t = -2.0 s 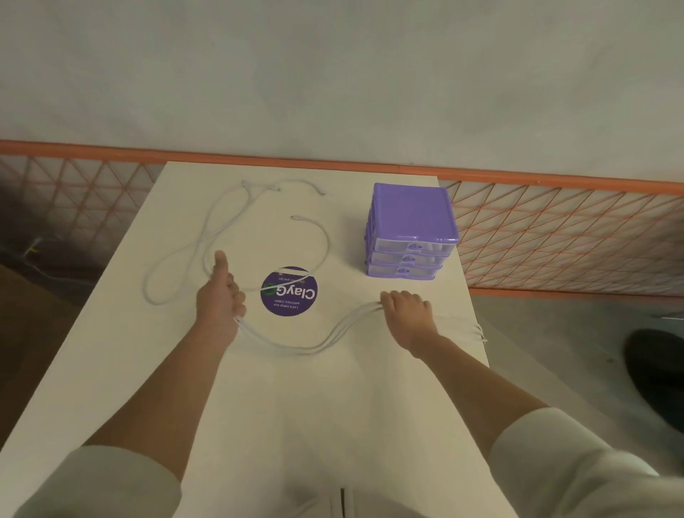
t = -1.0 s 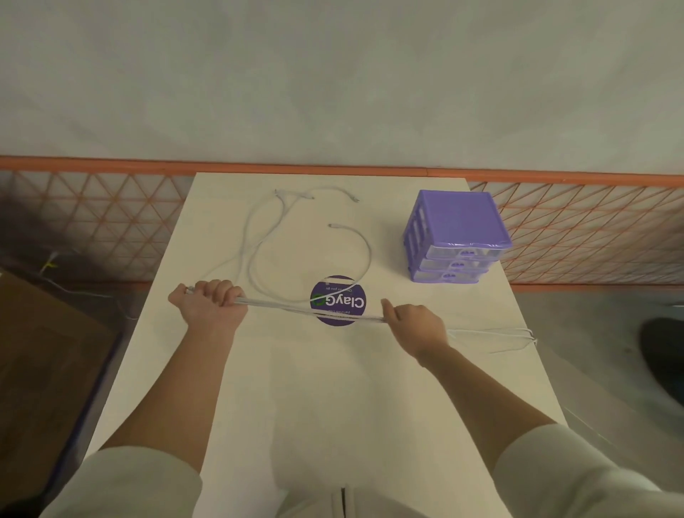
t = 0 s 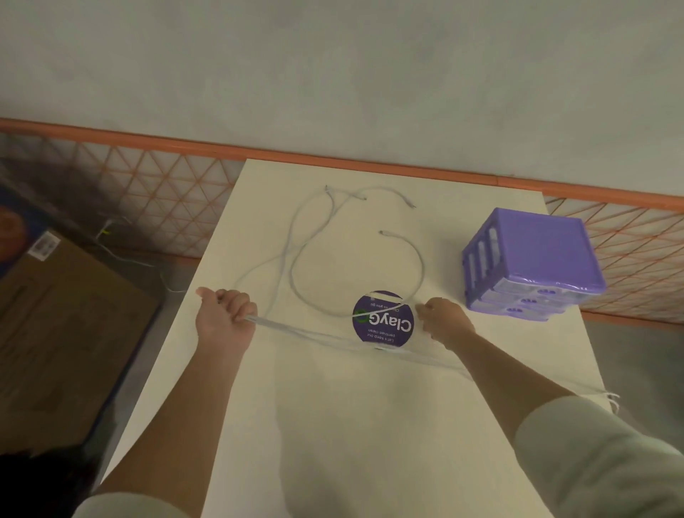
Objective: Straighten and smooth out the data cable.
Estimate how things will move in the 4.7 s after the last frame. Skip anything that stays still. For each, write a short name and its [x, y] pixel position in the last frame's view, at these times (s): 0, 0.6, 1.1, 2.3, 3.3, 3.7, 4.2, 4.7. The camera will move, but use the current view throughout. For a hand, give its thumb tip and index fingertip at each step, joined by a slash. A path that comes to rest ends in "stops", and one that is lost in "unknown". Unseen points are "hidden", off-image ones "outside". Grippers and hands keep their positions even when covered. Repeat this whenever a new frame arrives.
bundle of white data cables: [395, 355] [399, 355] [411, 363] [435, 383] [435, 393] [414, 370] [401, 350] [394, 347]
white data cable: [292, 282] [294, 278] [324, 272] [324, 293] [324, 295] [369, 310] [417, 315] [453, 349]
left hand: [201, 284]/[221, 297] [218, 266]/[237, 283] [238, 261]/[261, 268] [272, 270]/[284, 272] [230, 260]/[251, 284] [211, 259]/[233, 280] [185, 267]/[208, 287] [168, 280]/[191, 295]
right hand: [423, 306]/[425, 322] [416, 298]/[418, 309] [427, 252]/[410, 254] [350, 330]/[340, 340] [332, 323]/[356, 340] [361, 331]/[396, 363] [404, 326]/[429, 349] [454, 335]/[463, 369]

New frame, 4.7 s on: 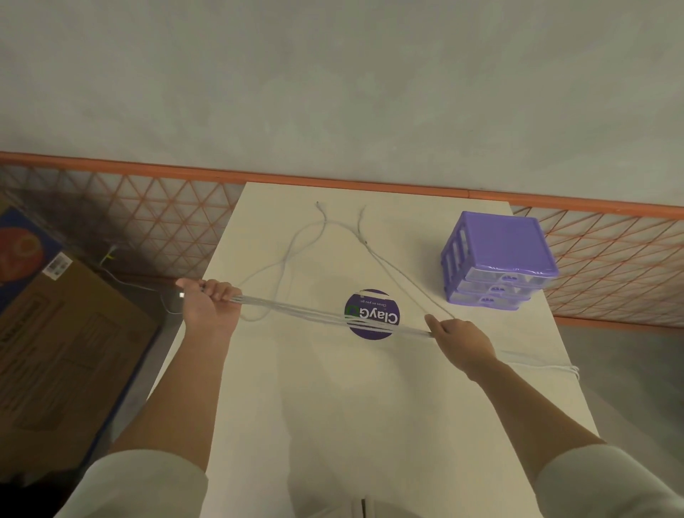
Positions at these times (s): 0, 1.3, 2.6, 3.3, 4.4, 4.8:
bundle of white data cables: [379, 326] [420, 332] [406, 316] [405, 317] [449, 337] [451, 344]
white data cable: [433, 331] [426, 331] [406, 316] hidden hidden hidden
left hand: [183, 274]/[204, 285] [425, 324]/[414, 344] [363, 304]/[365, 327] [381, 306]/[379, 329] [452, 328]/[439, 348] [472, 334]/[459, 354]
right hand: [431, 316]/[442, 347] [436, 326]/[435, 343] [559, 336]/[562, 346] [569, 345]/[563, 345] [489, 320]/[516, 352] [485, 324]/[489, 355]

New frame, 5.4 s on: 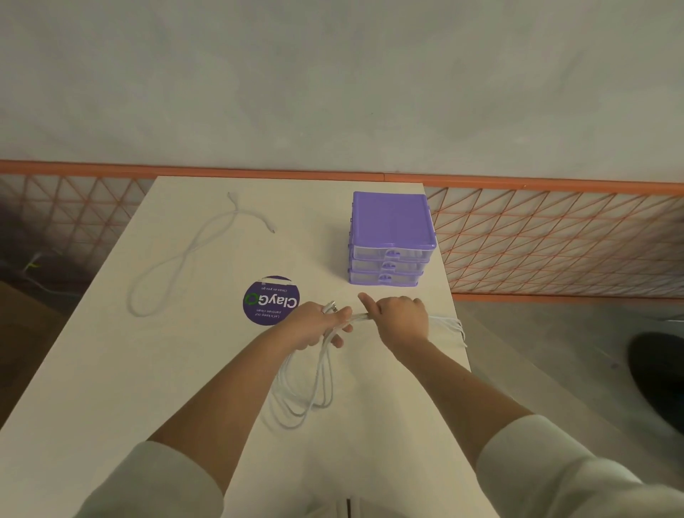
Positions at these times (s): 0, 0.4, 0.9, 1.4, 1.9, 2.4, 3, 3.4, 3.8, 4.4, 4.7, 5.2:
bundle of white data cables: [328, 340] [332, 362] [311, 334] [284, 323] [278, 318] [268, 317] [234, 319] [217, 316] [267, 324] [287, 330] [287, 333] [280, 330]
white data cable: [136, 314] [136, 314] [136, 314] [136, 314] [136, 314] [136, 314] [136, 314] [185, 278] [208, 298] [291, 305] [332, 330] [318, 322]
left hand: [350, 305]/[345, 330] [205, 263]/[207, 296] [138, 264]/[155, 292] [108, 276]/[127, 299] [95, 290]/[114, 309] [108, 274]/[101, 285] [123, 281]/[121, 292] [138, 271]/[129, 279] [145, 261]/[164, 266] [171, 253]/[184, 253] [154, 259]/[169, 252] [132, 255]/[143, 253]
right hand: [363, 295]/[383, 323] [409, 309]/[414, 328] [225, 333]/[237, 343] [319, 307]/[332, 336] [343, 292]/[359, 325] [296, 286]/[301, 309] [194, 272]/[196, 271] [193, 250]/[188, 253] [202, 251]/[194, 258] [237, 291]/[246, 295] [282, 290]/[285, 302] [320, 296]/[322, 301]

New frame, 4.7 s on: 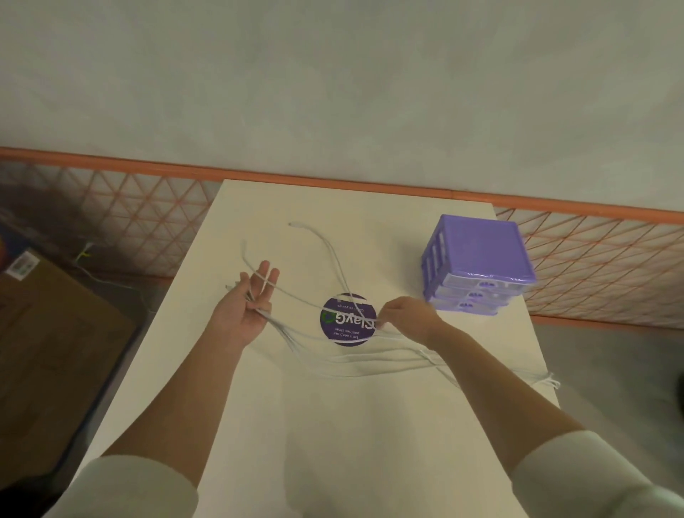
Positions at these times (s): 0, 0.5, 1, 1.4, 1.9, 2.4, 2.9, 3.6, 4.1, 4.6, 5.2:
bundle of white data cables: [379, 361] [378, 360] [383, 367] [381, 363] [385, 363] [396, 355] [392, 358] [392, 361] [383, 353] [388, 355] [363, 307]
white data cable: [444, 368] [428, 361] [372, 366] [409, 349] [442, 325] [438, 303] [442, 304] [440, 306] [437, 311] [433, 314] [409, 319]
left hand: [250, 275]/[264, 268] [235, 271]/[247, 271] [278, 287]/[288, 295] [254, 283]/[258, 290] [252, 271]/[263, 271] [257, 256]/[277, 247] [254, 253]/[272, 243] [247, 252]/[264, 278] [235, 274]/[238, 285] [235, 273]/[240, 284] [210, 283]/[212, 298]
right hand: [378, 317]/[377, 328] [410, 324]/[408, 327] [328, 273]/[323, 279] [346, 306]/[343, 312] [378, 317]/[372, 318] [304, 310]/[292, 316] [303, 319]/[299, 311] [304, 315]/[298, 312] [301, 319]/[319, 339] [300, 327]/[312, 333] [353, 282]/[384, 307]

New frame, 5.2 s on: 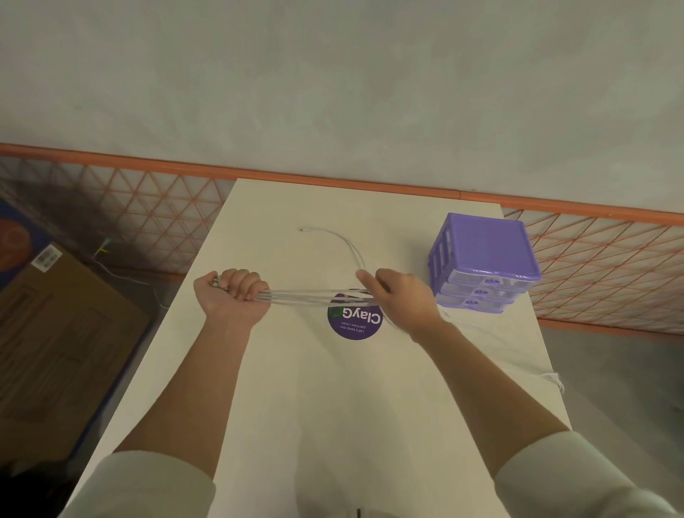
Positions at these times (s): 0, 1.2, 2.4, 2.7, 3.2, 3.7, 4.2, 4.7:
bundle of white data cables: [369, 298] [378, 330] [393, 332] [390, 334] stops
white data cable: [411, 302] [388, 344] [460, 354] [458, 355] [464, 368] [465, 361] [449, 323] [430, 324]
left hand: [224, 273]/[226, 287] [379, 308]/[365, 331] [383, 315]/[378, 341] [382, 318]/[376, 343] [382, 322]/[374, 345] [379, 320]/[372, 344] [370, 323]/[369, 350] [367, 323]/[367, 346]
right hand: [360, 274]/[390, 299] [396, 299]/[399, 327] [463, 355]/[459, 361] [454, 359]/[450, 354] [479, 353]/[453, 354] [475, 354]/[471, 357] [529, 323]/[536, 344] [585, 303]/[569, 290]

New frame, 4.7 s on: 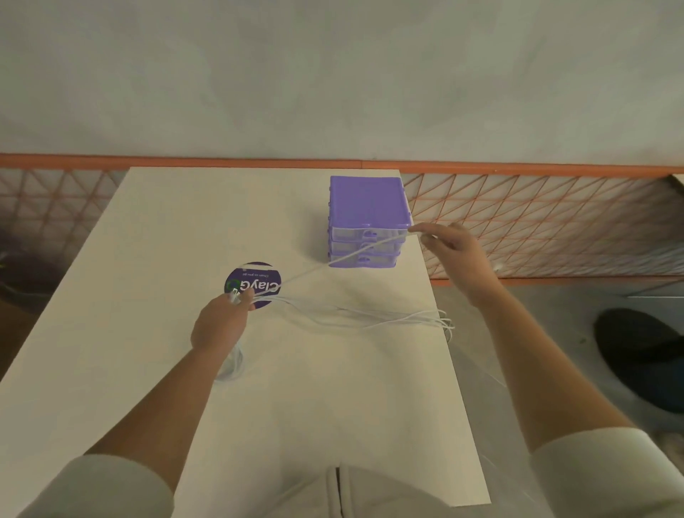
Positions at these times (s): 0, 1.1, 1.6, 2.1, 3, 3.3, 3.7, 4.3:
bundle of white data cables: [273, 299] [282, 285] [286, 292] [259, 299] [254, 303] [245, 301] [252, 287] [233, 312]
left hand: [246, 287]/[251, 310] [264, 269]/[260, 293] [269, 277]/[263, 304] [220, 285]/[212, 308] [225, 288]/[219, 312] [225, 284]/[218, 310] [141, 241]/[151, 267] [27, 281]/[29, 303]
right hand: [426, 235]/[411, 226] [314, 283]/[346, 303] [401, 276]/[420, 311] [407, 287]/[416, 310] [324, 293]/[321, 284] [235, 298]/[239, 297] [264, 286]/[270, 292] [285, 319]/[301, 332]

